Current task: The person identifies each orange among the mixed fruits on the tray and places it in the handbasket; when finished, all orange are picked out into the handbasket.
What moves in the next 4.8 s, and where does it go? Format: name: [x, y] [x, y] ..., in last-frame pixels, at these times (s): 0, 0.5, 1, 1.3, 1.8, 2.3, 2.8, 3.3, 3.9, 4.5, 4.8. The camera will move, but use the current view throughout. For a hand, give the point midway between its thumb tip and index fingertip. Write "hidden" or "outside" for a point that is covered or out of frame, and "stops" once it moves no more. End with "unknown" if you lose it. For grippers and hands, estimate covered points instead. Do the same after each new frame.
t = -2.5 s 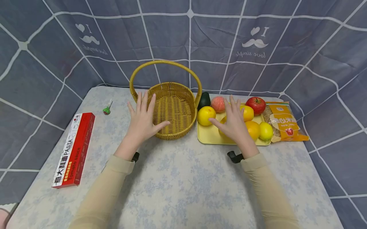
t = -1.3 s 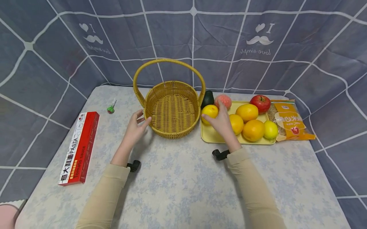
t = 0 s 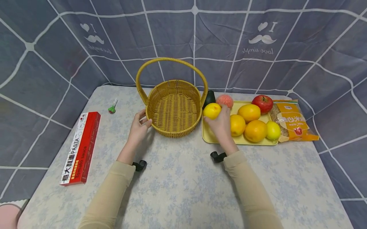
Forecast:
round yellow orange: [212, 113] [203, 107] [175, 107] [167, 108] stops
right hand: [211, 110] [201, 104] [172, 104] [165, 105] [162, 105] [163, 105] [168, 103] [187, 107] [223, 113] [233, 116] [234, 117]

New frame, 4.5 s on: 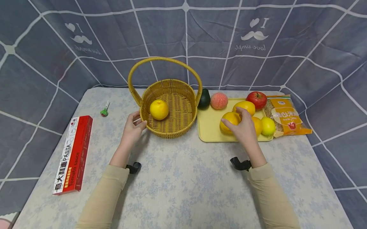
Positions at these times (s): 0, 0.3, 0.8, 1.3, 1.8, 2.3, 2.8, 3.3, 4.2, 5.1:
oval orange: [230, 123] [230, 123] [229, 122] [228, 122] [225, 122] [224, 120] [211, 113] [183, 111] [164, 120] [158, 119]
right hand: [229, 114] [229, 115] [226, 116] [224, 119] [222, 120] [221, 118] [208, 111] [179, 110] [161, 119] [154, 117]

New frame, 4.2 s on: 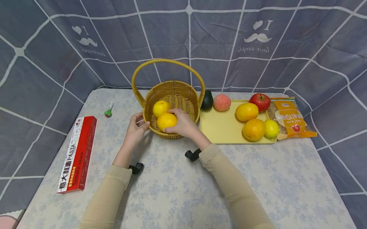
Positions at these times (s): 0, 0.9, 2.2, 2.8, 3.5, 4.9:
right hand: [164, 120] [157, 118] [172, 116] [212, 119] [251, 120] [249, 125]

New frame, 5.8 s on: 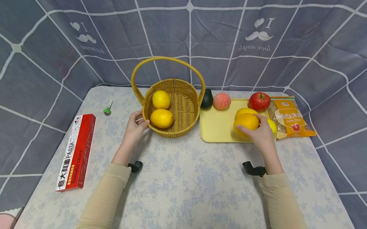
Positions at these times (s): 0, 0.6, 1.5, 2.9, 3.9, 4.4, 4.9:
large deep-colored orange: [246, 125] [214, 113] [181, 110] [179, 107] stops
right hand: [245, 119] [212, 108] [177, 108] [175, 105] [189, 111] [224, 118] [239, 123]

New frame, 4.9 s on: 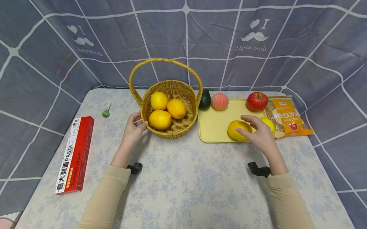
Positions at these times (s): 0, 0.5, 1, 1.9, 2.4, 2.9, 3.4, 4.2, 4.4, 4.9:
oval orange: [239, 130] [239, 131] [239, 130] [238, 132] [228, 120] [202, 114] [182, 115] [178, 118] stops
right hand: [237, 123] [238, 124] [236, 127] [236, 128] [227, 117] [201, 112] [180, 112] [175, 116] stops

